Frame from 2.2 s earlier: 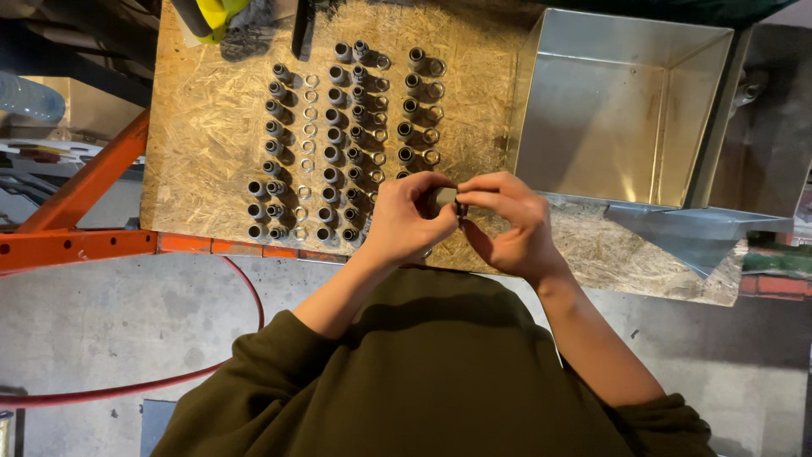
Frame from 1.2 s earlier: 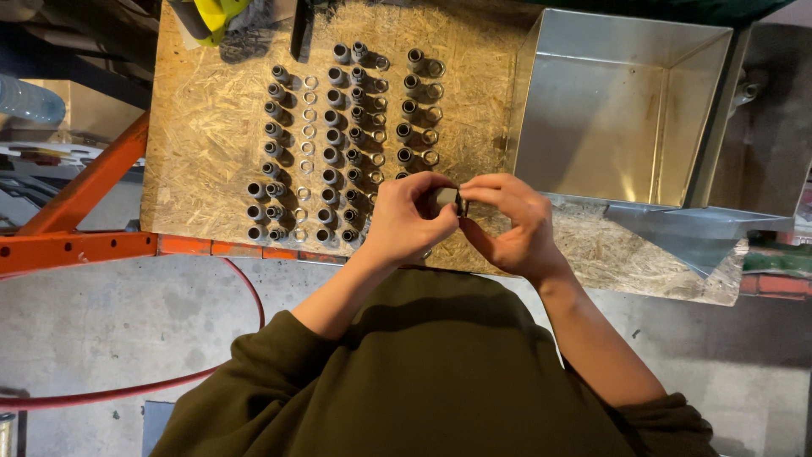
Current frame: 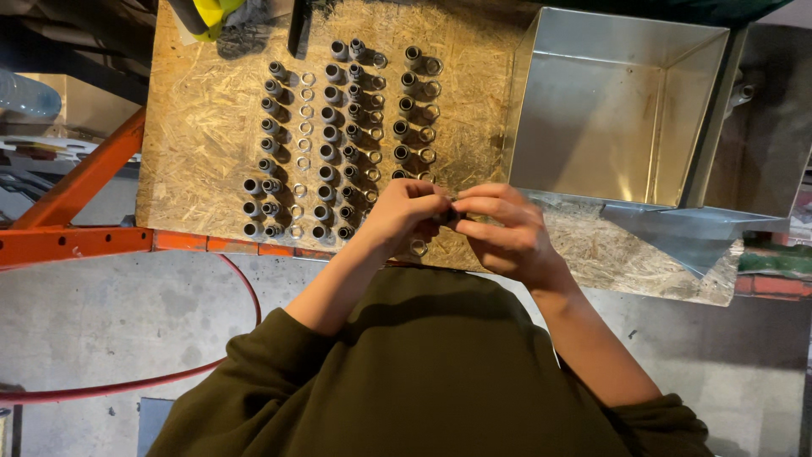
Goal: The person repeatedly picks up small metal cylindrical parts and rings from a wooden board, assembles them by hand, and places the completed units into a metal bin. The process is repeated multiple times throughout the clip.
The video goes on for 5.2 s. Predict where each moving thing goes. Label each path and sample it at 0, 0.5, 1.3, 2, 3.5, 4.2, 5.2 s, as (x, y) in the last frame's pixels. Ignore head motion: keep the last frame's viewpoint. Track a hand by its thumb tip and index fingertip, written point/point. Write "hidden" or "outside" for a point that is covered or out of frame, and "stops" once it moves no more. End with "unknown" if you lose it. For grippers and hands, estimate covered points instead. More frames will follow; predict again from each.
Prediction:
metal hex fitting: (445, 213) (447, 204) (395, 189) (391, 186) (459, 200) (450, 78) (460, 66)
thin metal ring nut: (454, 215) (458, 203) (473, 104) (474, 76) stops
left hand: (451, 203)/(449, 209) (449, 196)/(449, 195) (384, 192)/(391, 177) (388, 189)/(392, 176) (445, 178)/(453, 198) (452, 86)/(454, 71) (482, 158)/(486, 141)
right hand: (463, 220)/(455, 231) (457, 218)/(462, 197) (467, 110)/(470, 93) (472, 83)/(475, 75) (455, 207)/(463, 184) (516, 208)/(518, 189) (696, 150)/(707, 138)

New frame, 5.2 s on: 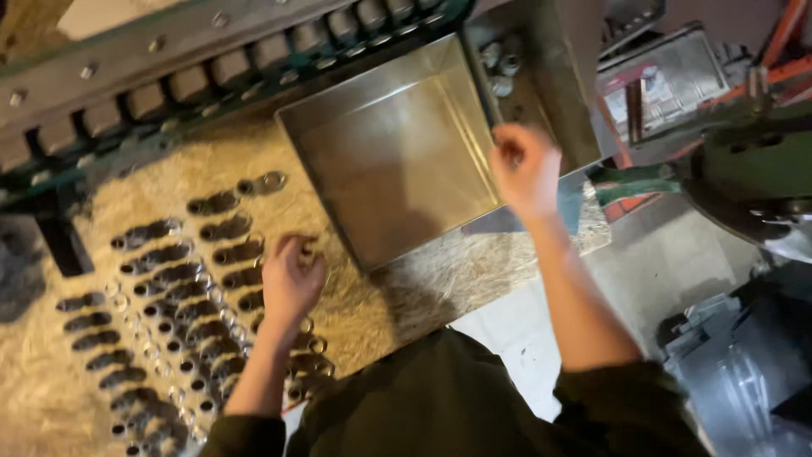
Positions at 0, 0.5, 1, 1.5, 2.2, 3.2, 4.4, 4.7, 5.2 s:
metal hex fitting: hidden hidden (523, 89) (341, 244) (255, 383) (272, 401) (262, 404) (265, 399) (264, 395)
thin metal ring nut: hidden hidden hidden hidden (267, 377) (285, 394) (276, 399) (278, 393) (279, 389)
left hand: (324, 256)/(317, 239) (320, 270)/(320, 260) (313, 282)/(313, 269) (318, 309)/(295, 280) (256, 409)/(236, 382) (282, 399)/(276, 376) (278, 399)/(270, 377) (278, 392)/(271, 372) (277, 388)/(272, 368)
right hand: (493, 148)/(494, 135) (507, 99)/(507, 82) (504, 94)/(519, 81) (343, 245)/(344, 221) (277, 385)/(273, 354) (284, 425)/(265, 403) (267, 433)/(254, 412) (266, 428)/(254, 409) (265, 429)/(254, 404)

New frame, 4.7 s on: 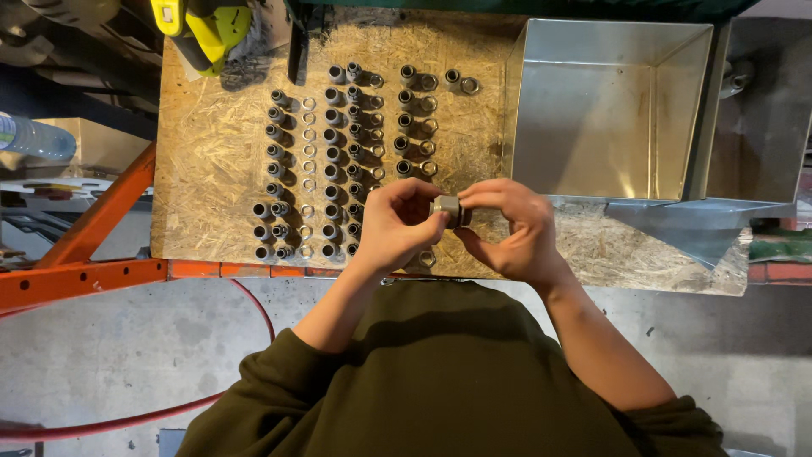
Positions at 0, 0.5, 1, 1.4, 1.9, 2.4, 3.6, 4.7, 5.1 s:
left hand: (448, 219)/(446, 203) (448, 216)/(448, 201) (447, 210)/(447, 206) (444, 204)/(444, 203) (442, 200)/(441, 198) (442, 201)/(441, 199) (445, 206)/(443, 202) stops

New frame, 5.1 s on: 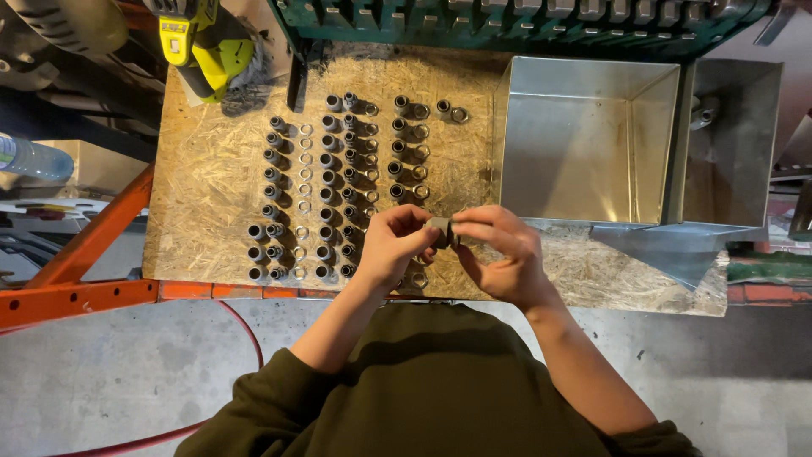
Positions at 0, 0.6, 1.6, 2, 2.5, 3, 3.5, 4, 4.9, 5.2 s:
metal hex fitting: (439, 232) (437, 235) (418, 192) (434, 145) (441, 136) stops
thin metal ring nut: (452, 232) (451, 235) (483, 194) (458, 153) (461, 138) stops
metal hex fitting with ring nut: hidden hidden hidden hidden hidden hidden hidden hidden (525, 190) (459, 211)
left hand: (440, 233)/(437, 229) (437, 233)/(436, 229) (437, 202)/(428, 178) (438, 155)/(431, 142) (442, 151)/(437, 134) (444, 150)/(435, 124) (468, 189)/(473, 172) (477, 193)/(478, 188) (487, 215)/(484, 180) (457, 226)/(449, 194)
right hand: (450, 242)/(448, 227) (450, 245)/(450, 228) (471, 202)/(474, 183) (465, 163)/(461, 147) (471, 143)/(465, 140) (470, 146)/(464, 140) (630, 182)/(638, 171) (650, 158)/(654, 147) (517, 206)/(535, 176) (458, 228)/(465, 196)

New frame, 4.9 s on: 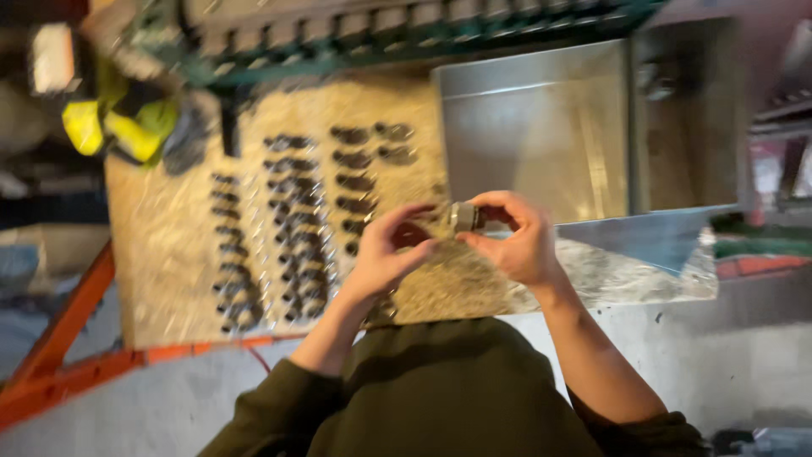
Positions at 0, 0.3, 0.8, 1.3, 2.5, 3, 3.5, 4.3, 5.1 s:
metal hex fitting with ring nut: (464, 217) (396, 255) (363, 277) (370, 282) stops
left hand: (433, 246)/(426, 208) (397, 271)/(385, 236) (365, 281)/(361, 261) (372, 285)/(371, 265) (376, 292)/(376, 270) (381, 292)/(380, 271) (382, 295)/(379, 271) (376, 294)/(374, 270) (376, 292)/(373, 269)
right hand: (459, 235)/(472, 202) (397, 273)/(398, 240) (367, 293)/(364, 266) (371, 300)/(371, 275) (379, 308)/(380, 280) (382, 308)/(381, 280) (377, 305)/(380, 282) (376, 306)/(373, 284) (376, 302)/(380, 279)

